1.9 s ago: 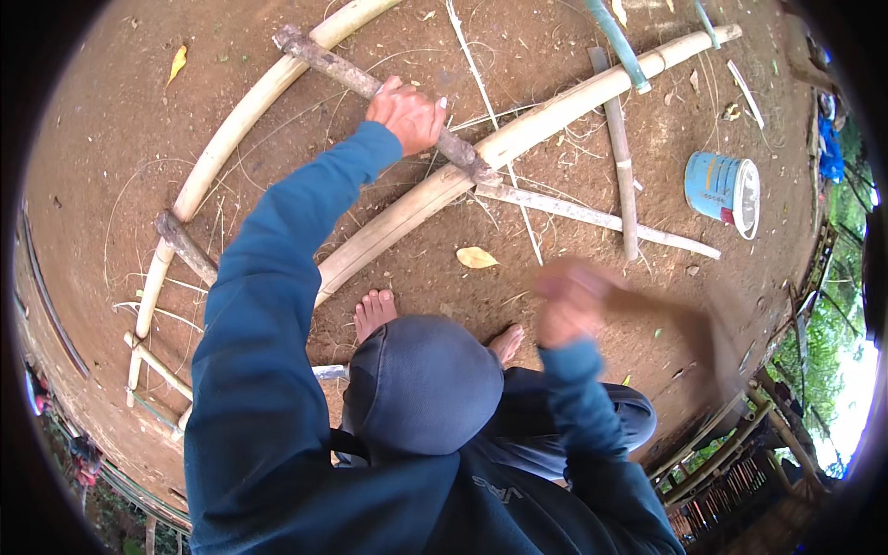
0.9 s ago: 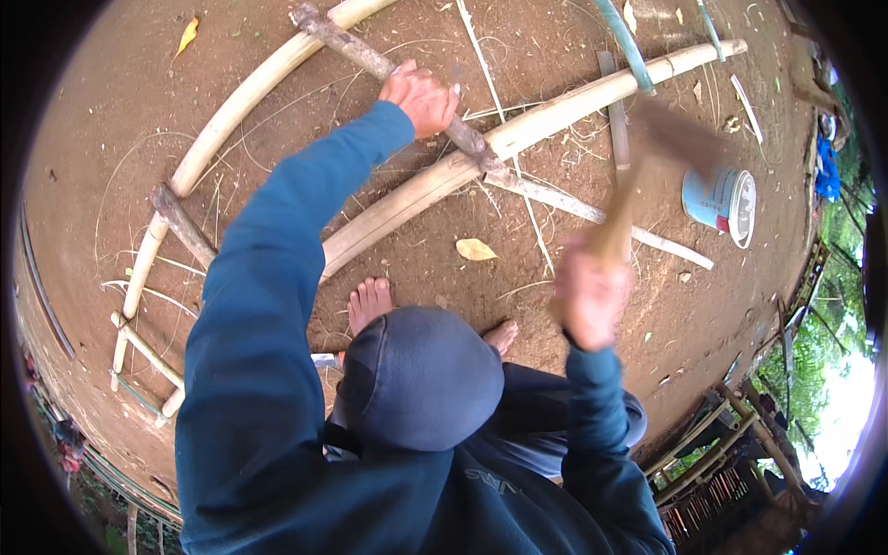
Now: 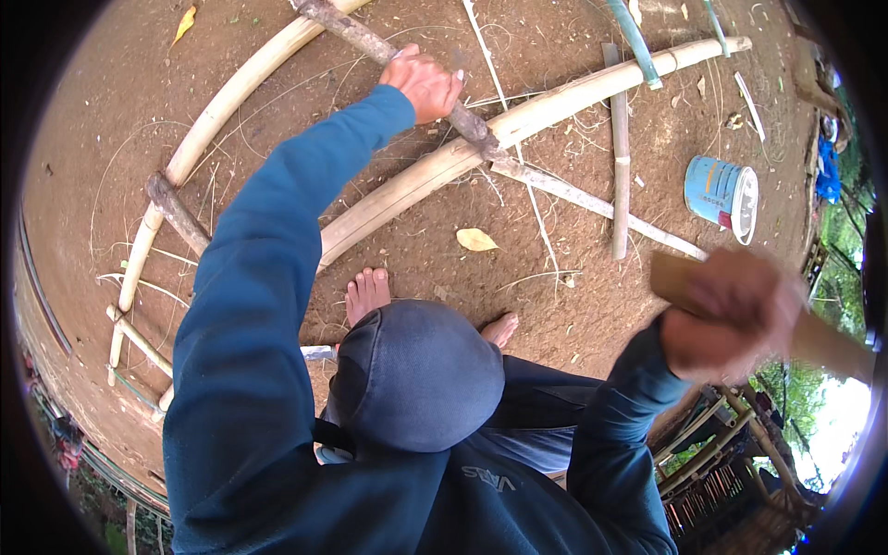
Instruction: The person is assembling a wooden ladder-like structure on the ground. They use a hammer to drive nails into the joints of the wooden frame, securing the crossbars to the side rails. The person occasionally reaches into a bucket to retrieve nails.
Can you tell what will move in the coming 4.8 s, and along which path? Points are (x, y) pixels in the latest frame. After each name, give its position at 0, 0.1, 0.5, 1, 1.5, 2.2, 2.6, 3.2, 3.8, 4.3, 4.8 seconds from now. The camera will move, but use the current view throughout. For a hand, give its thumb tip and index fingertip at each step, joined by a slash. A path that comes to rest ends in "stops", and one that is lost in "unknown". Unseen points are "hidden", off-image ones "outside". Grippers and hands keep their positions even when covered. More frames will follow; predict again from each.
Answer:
wooden-handled hatchet: (819, 340) (594, 238) (680, 351) (529, 192) (591, 231) (673, 183) (670, 226) (635, 211) (635, 211) (640, 207) (654, 211)
left hand: (459, 78)/(428, 94) (459, 79)/(428, 95) (459, 76)/(431, 88) (467, 82)/(441, 95) (470, 78)/(444, 89) (467, 69)/(425, 82) (530, 42)/(491, 44) (560, 60)/(536, 58) (664, 114)/(651, 105) (634, 71)/(639, 71) (311, 70)/(311, 62)
right hand: (732, 284)/(708, 267) (576, 263)/(569, 260) (612, 263)/(597, 258) (500, 246)/(496, 253) (516, 236)/(513, 241) (660, 214)/(662, 231) (698, 256)/(694, 269) (701, 198)/(706, 197) (706, 149)/(700, 150) (694, 216)/(705, 210) (644, 241)/(650, 235)

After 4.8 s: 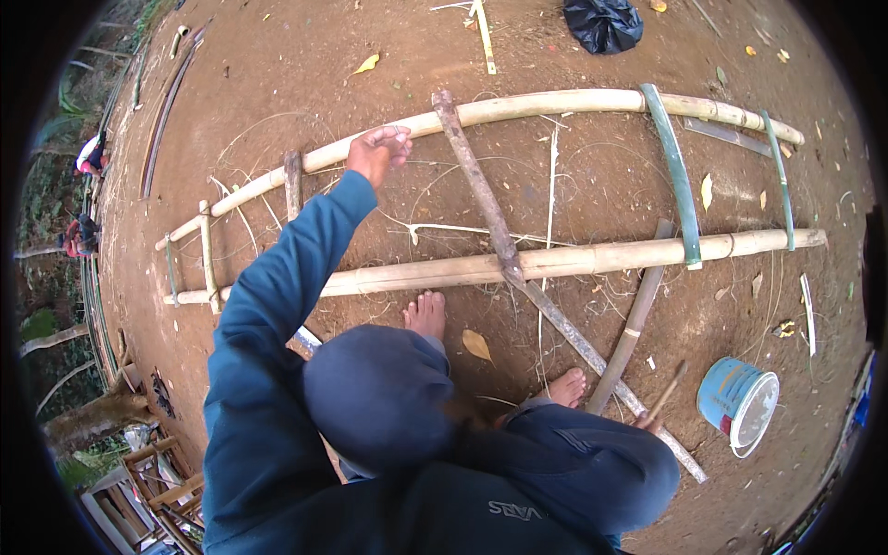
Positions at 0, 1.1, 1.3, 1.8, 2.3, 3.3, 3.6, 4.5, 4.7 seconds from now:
wooden-handled hatchet: (666, 393) (580, 210) (574, 198) (528, 136) (492, 107) (541, 117) (553, 126) (541, 53) (491, 98)
left hand: (401, 136)/(405, 131) (421, 70)/(428, 70) (423, 68)/(430, 69) (426, 69)/(430, 69) (428, 72)/(430, 68) (470, 130)/(465, 138) (431, 84)/(422, 82) (430, 78)/(429, 79) (430, 84)/(429, 86)
right hand: (622, 399)/(633, 398) (507, 149)/(519, 159) (499, 137)/(510, 148) (457, 90)/(471, 95) (436, 60)/(448, 61) (469, 76)/(478, 86) (484, 89)/(494, 103) (431, 45)/(442, 48) (437, 67)/(450, 69)

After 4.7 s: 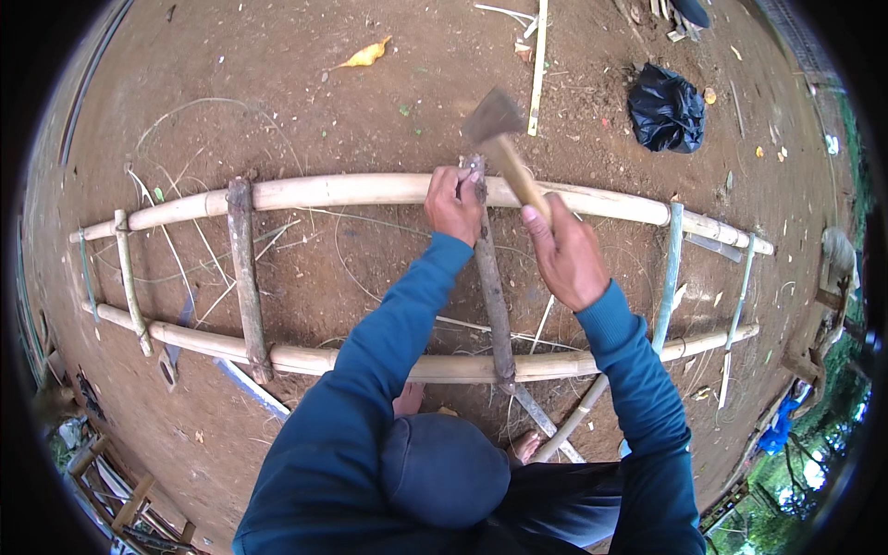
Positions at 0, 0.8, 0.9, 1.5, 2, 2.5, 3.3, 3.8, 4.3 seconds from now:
wooden-handled hatchet: (509, 158) (715, 169) (514, 184) (574, 168) (521, 164) (536, 141) (635, 107) (546, 169) (523, 189)
left hand: (472, 173)/(469, 173) (512, 252)/(504, 264) (514, 255)/(507, 266) (506, 254)/(499, 263) (507, 251)/(498, 256) (499, 256)/(487, 259) (504, 263)/(492, 265) (507, 260)/(495, 261) (510, 270)/(499, 274)
right hand: (532, 211)/(540, 208) (612, 216)/(593, 198) (561, 219)/(564, 209) (570, 232)/(559, 237) (548, 208)/(553, 206) (555, 195)/(555, 202) (611, 189)/(570, 190) (547, 221)/(550, 209) (555, 237)/(557, 237)

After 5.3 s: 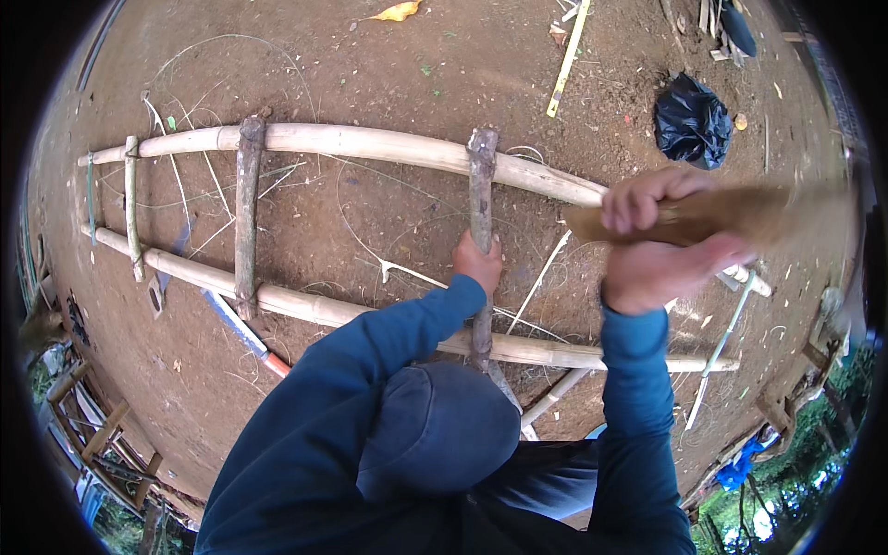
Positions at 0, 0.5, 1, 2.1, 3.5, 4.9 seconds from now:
wooden-handled hatchet: (735, 218) (535, 157) (517, 165) (525, 163) (749, 297) (660, 115)
left hand: (493, 238)/(483, 239) (496, 239)/(486, 241) (498, 242)/(488, 242) (500, 241)/(489, 239) (505, 258)/(494, 257) (497, 244)/(487, 244)
right hand: (692, 220)/(638, 207) (576, 210)/(566, 207) (541, 211)/(543, 223) (568, 200)/(566, 207) (670, 247)/(638, 255) (632, 224)/(597, 225)

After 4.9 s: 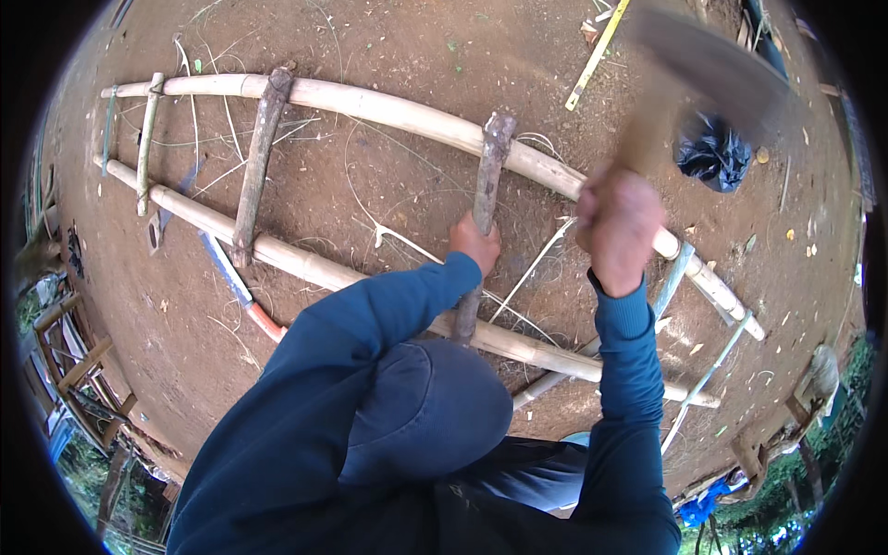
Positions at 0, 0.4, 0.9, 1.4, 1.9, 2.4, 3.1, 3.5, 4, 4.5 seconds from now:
wooden-handled hatchet: (659, 111) (671, 192) (529, 157) (556, 183) (621, 313) (590, 329) (522, 387) (515, 390) stops
blue and white nail bucket: (576, 438) (576, 438) (576, 438) (576, 438) (576, 438) (576, 438) (576, 438) (592, 453) (557, 427) (276, 342)
left hand: (494, 227)/(484, 225) (499, 233)/(489, 230) (481, 241)/(470, 232) (491, 252)/(476, 245) (275, 168)/(261, 175) (279, 164)/(269, 169) (497, 234)/(498, 201) (498, 285)/(500, 260) (381, 410)/(379, 395) (161, 442)/(158, 432)
right hand: (616, 200)/(585, 205) (592, 192)/(565, 206) (521, 201)/(528, 203) (543, 249)/(547, 271) (591, 361)/(578, 385) (545, 400)/(537, 415) (531, 465)/(534, 463) (590, 515)/(583, 506) (556, 529)/(569, 516) (305, 456)/(297, 435)

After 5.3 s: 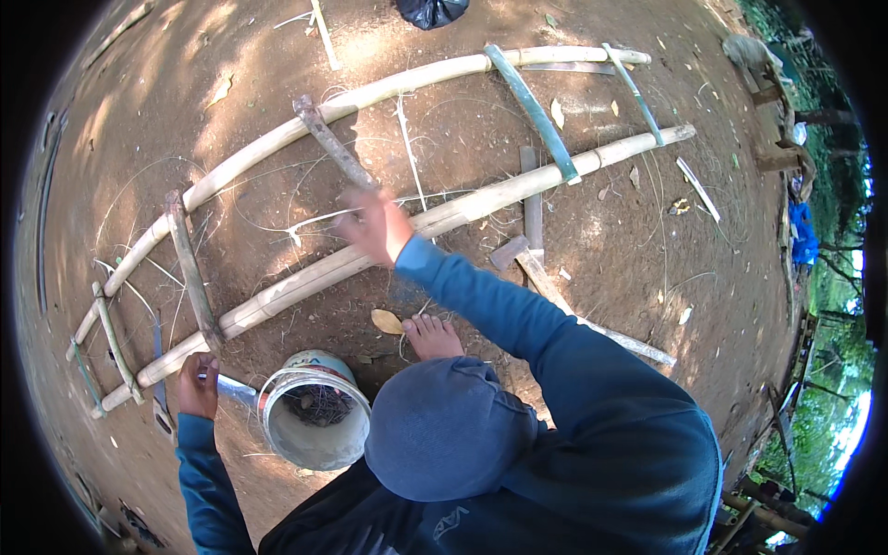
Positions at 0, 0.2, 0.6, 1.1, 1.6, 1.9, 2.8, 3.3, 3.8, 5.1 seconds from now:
wooden-handled hatchet: (534, 273) (534, 273) (534, 273) (534, 273) (534, 273) (534, 273) (534, 273) (545, 262) (345, 321) (163, 368)
blue and white nail bucket: (315, 411) (315, 411) (315, 411) (315, 411) (315, 411) (315, 411) (315, 411) (315, 411) (298, 457) (192, 520)
bamboo ladder frame: (354, 166) (379, 165) (343, 192) (351, 186) (355, 186) (347, 211) stops
left hand: (215, 366)/(212, 367) (217, 373)/(214, 372) (204, 374)/(198, 371) (201, 307)/(203, 323) (207, 308)/(202, 326) (184, 344)/(185, 345) (206, 408)/(209, 412) (320, 440)/(316, 436) (314, 494)/(313, 488) (174, 525)/(174, 520)
right hand: (342, 232)/(351, 202) (344, 205)/(363, 193) (341, 222)/(350, 225) (343, 224)/(354, 229) (344, 227)/(358, 231) (392, 228)/(400, 219) (488, 309)/(506, 287) (440, 338)/(450, 331) (315, 422)/(316, 400) (165, 445)/(174, 434)

